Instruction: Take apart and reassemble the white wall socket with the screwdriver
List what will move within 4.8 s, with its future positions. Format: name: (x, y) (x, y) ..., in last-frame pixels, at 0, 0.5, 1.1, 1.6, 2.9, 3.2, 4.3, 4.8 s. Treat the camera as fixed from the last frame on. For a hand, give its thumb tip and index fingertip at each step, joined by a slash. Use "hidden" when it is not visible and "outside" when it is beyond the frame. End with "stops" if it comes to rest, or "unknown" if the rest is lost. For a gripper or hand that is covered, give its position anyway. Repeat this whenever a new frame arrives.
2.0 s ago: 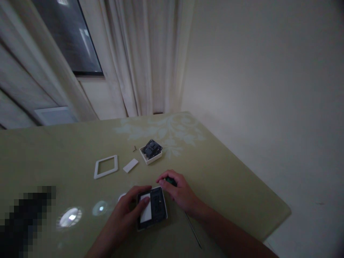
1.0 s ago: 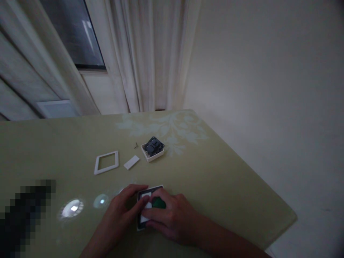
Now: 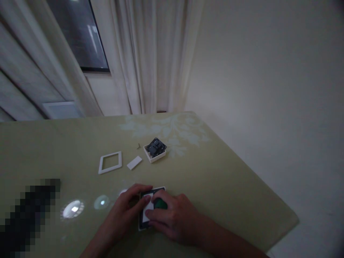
green-handled screwdriver: (161, 206) (165, 200) (173, 198) (189, 198) (190, 204) (190, 205) (176, 193) (175, 192)
white switch rocker: (148, 208) (150, 204) (151, 206) (150, 208) (153, 212) stops
white switch rocker: (134, 163) (134, 163) (134, 163) (137, 163) (161, 203) stops
left hand: (149, 194)/(152, 189) (147, 202)/(150, 187) (152, 196)/(154, 195) (137, 164)/(135, 163) (159, 188)/(160, 192) (159, 188)/(161, 191) (159, 189)/(161, 189) (161, 194)/(162, 188)
right hand: (148, 226)/(148, 217) (155, 219)/(148, 211) (155, 213)/(150, 208) (168, 174)/(164, 172) (160, 201)/(163, 196) (161, 203)/(163, 194) (164, 220)/(159, 209) (164, 212)/(159, 209)

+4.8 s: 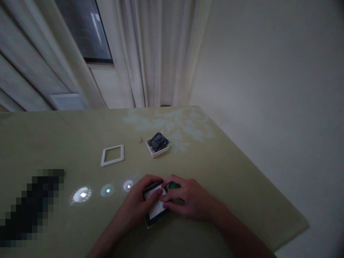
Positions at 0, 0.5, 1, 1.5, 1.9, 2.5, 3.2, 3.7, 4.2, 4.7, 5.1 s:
green-handled screwdriver: (176, 188) (179, 185) (177, 184) (178, 184) (196, 200) (193, 188) (201, 214) (201, 207) (200, 208) stops
wall switch body in white box: (157, 204) (157, 204) (156, 204) (156, 204) (163, 207) (163, 207) (163, 207) (163, 209) (165, 211) stops
white switch rocker: (153, 206) (153, 206) (151, 206) (153, 206) (157, 206) (156, 205) (158, 208) stops
white switch rocker: (161, 200) (161, 200) (160, 199) (160, 199) (168, 203) (172, 207) (172, 207) (169, 208) stops
white square cover frame: (113, 155) (113, 155) (113, 155) (113, 155) (113, 155) (112, 163) (163, 198) (164, 209) (166, 210) stops
left hand: (162, 189)/(163, 184) (161, 189)/(164, 184) (160, 193)/(163, 182) (161, 193)/(163, 182) (168, 204)/(170, 186) (122, 164)/(120, 167) (167, 214)/(168, 212) (160, 219)/(160, 186) (164, 224)/(164, 191) (160, 228)/(163, 193) (158, 233)/(162, 192)
right hand: (165, 207)/(160, 204) (164, 206)/(163, 198) (162, 208)/(161, 197) (162, 209)/(160, 196) (168, 183)/(166, 177) (175, 162)/(172, 160) (167, 196)/(171, 196) (164, 193)/(169, 187) (168, 192)/(168, 188) (167, 194)/(167, 190) (166, 194)/(167, 188)

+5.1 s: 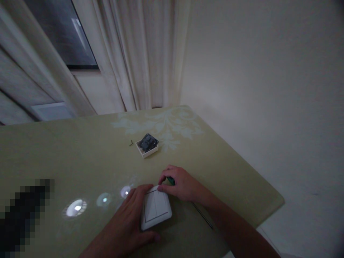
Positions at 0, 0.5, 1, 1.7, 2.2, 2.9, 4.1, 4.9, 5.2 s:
green-handled screwdriver: (188, 200) (186, 199) (181, 196) (186, 194) (189, 194) (187, 193) (198, 170) (182, 190) (180, 196)
wall switch body in white box: (156, 209) (156, 205) (150, 198) (154, 195) (155, 196) (153, 192) hidden (195, 152) (195, 152)
white switch rocker: (151, 207) (151, 204) (142, 192) (147, 188) (150, 186) (148, 190) hidden (193, 149) (193, 149)
white switch rocker: (161, 204) (161, 200) (152, 186) (157, 183) (160, 181) (157, 187) hidden (199, 148) (199, 148)
white square cover frame: (156, 207) (156, 203) (146, 191) (151, 182) (155, 186) (153, 190) hidden (196, 149) (196, 149)
black and white socket module: (148, 143) (148, 143) (148, 143) (148, 143) (148, 143) (148, 143) (148, 143) (148, 180) (151, 182)
white socket back box: (148, 150) (148, 150) (148, 150) (148, 150) (148, 150) (148, 150) (148, 150) (150, 190) (151, 192)
left hand: (152, 229)/(154, 190) (149, 219)/(155, 186) (144, 198)/(146, 181) (146, 197)/(147, 180) (144, 196)/(148, 179) (151, 202)/(148, 176) unknown
right hand: (157, 191)/(158, 186) (157, 205)/(155, 184) (161, 207)/(150, 181) (159, 200)/(152, 173) (164, 214)/(153, 171) (163, 210)/(153, 172) (193, 141)/(191, 136) (157, 173)/(159, 164) (157, 182)/(154, 175)

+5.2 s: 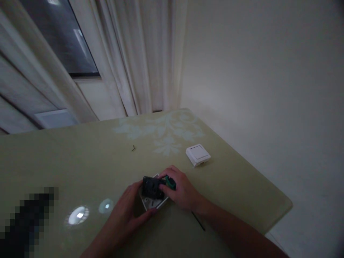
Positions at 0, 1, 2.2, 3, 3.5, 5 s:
green-handled screwdriver: (184, 201) (177, 189) (179, 194) (175, 192) (176, 191) (175, 187)
black and white socket module: (154, 188) (152, 194) (157, 202) (157, 200) stops
white socket back box: (154, 198) (156, 208) (158, 207) stops
small metal screw: (133, 150) (133, 150) (133, 150) (133, 150) (133, 150) (133, 157)
left hand: (150, 206)/(146, 181) (148, 217)/(145, 180) (154, 219)/(155, 187) (157, 214)/(156, 187) (155, 212)/(154, 186) (137, 154)/(134, 157)
right hand: (161, 188)/(157, 180) (166, 202)/(164, 204) (170, 222)/(159, 188) (168, 219)/(159, 183) (169, 217)/(159, 182) (157, 205)/(158, 173)

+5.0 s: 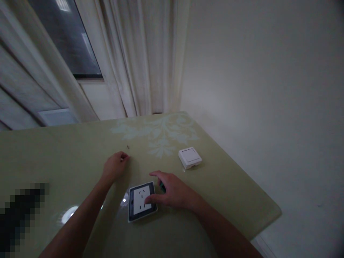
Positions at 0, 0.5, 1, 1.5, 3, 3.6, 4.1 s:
green-handled screwdriver: (164, 188) (179, 200) (178, 196) (178, 197) hidden hidden (140, 188)
small metal screw: (127, 158) (126, 189) (131, 198) (134, 200) (136, 202) (135, 203) hidden
left hand: (130, 155)/(128, 157) (124, 189)/(127, 188) (131, 198)/(135, 199) (132, 199)/(137, 201) (127, 208)/(138, 206) (137, 219)/(138, 186) (142, 213)/(141, 187)
right hand: (143, 205)/(149, 174) (150, 182)/(153, 170) (155, 177)/(155, 168) (155, 177)/(155, 168) (151, 224)/(151, 186) (149, 220)/(151, 185) (146, 169)/(140, 147)

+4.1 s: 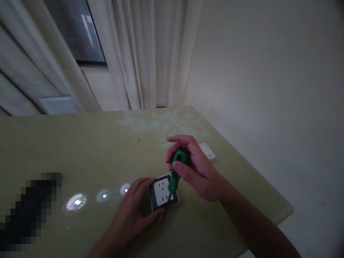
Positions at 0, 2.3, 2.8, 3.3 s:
green-handled screwdriver: (173, 183) (152, 178) (149, 183) (150, 179)
right hand: (176, 164)/(169, 141) (147, 183)/(133, 168) (149, 188)/(129, 175) (150, 188)/(133, 167)

